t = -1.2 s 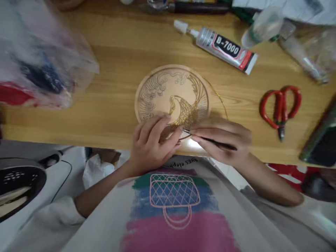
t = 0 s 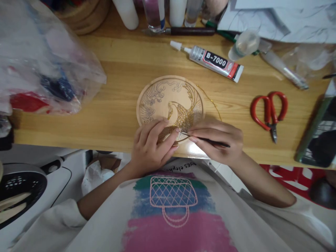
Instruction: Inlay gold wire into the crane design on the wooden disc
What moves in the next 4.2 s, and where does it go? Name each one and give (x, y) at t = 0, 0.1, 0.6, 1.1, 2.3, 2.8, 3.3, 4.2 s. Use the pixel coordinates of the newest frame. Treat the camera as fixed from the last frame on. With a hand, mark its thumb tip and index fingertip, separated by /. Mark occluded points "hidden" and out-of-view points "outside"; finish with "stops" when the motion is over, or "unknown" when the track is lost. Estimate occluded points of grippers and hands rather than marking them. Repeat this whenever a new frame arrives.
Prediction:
round wooden disc with crane design: (170, 110) (170, 110) (170, 110) (170, 110) (170, 110) (170, 110) (168, 112) (163, 117)
black tweezers: (207, 140) (207, 140) (207, 142) (207, 140) (214, 141) (220, 153) (213, 160) (205, 139)
left hand: (177, 145)/(177, 131) (175, 144)/(176, 130) (175, 143)/(174, 130) (174, 143)/(176, 130) (178, 145)/(180, 129) (174, 145)/(179, 131) (169, 158)/(172, 143) (171, 145)/(177, 121)
right hand: (190, 139)/(187, 138) (190, 139)/(187, 139) (191, 141)/(186, 140) (190, 140)/(185, 141) (194, 139)/(191, 138) (206, 141)/(206, 142) (201, 147)/(208, 143) (190, 132)/(194, 128)

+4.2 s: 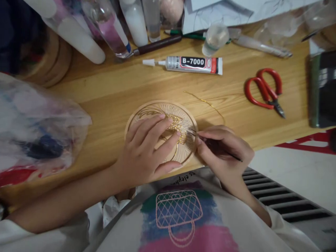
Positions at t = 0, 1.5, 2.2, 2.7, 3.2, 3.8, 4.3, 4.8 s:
black tweezers: (214, 144) (214, 146) (214, 146) (214, 146) (215, 148) (214, 147) (211, 151) (213, 147)
right hand: (195, 141)/(198, 137) (196, 141)/(197, 141) (196, 141)/(196, 141) (196, 141)/(197, 141) (197, 142)/(197, 143) (197, 141)/(197, 141) (194, 146)/(194, 144) (196, 143)/(193, 143)

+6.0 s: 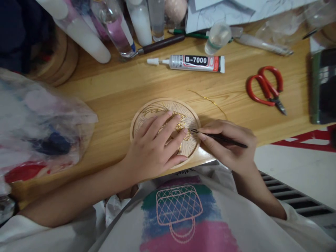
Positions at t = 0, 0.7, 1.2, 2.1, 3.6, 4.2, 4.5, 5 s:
black tweezers: (218, 138) (218, 140) (220, 137) (215, 123) (216, 147) (213, 149) (213, 147) (213, 145)
right hand: (199, 136)/(198, 135) (199, 138)/(198, 138) (200, 138)/(201, 136) (259, 85)/(258, 78) (201, 141)/(196, 133) (199, 144)/(192, 137) stops

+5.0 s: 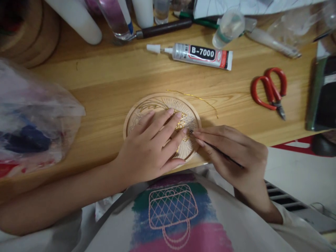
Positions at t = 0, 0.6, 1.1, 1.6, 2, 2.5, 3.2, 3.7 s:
black tweezers: (215, 148) (244, 129) (236, 112) stops
red-handled scissors: (270, 92) (270, 92) (269, 88) (269, 90) hidden (252, 162) (242, 152) (238, 157)
right hand: (201, 145)/(194, 137) (229, 121)/(227, 109) (263, 87)/(259, 86) (259, 91)/(266, 89) unknown

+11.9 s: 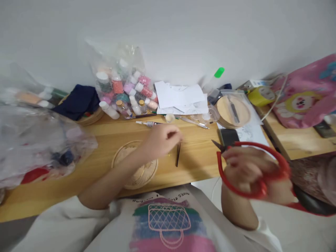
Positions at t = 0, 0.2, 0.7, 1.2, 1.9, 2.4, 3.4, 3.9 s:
red-handled scissors: (249, 167) (208, 151) (190, 142) (200, 148) (179, 145) stops
length of gold wire: hidden (160, 146) (156, 145) (155, 144) (152, 142) (154, 143) (152, 142) hidden
left hand: (176, 134)/(177, 142) (140, 132)/(140, 139) (133, 141)/(134, 145) (133, 143)/(133, 148) (129, 140)/(131, 146) stops
right hand: (228, 151)/(222, 159) (197, 140)/(204, 149) (191, 140)/(192, 140) (197, 139)/(201, 141) (163, 150)/(167, 152) (151, 178)/(150, 163) (145, 168)/(149, 151) (148, 160)/(149, 147)

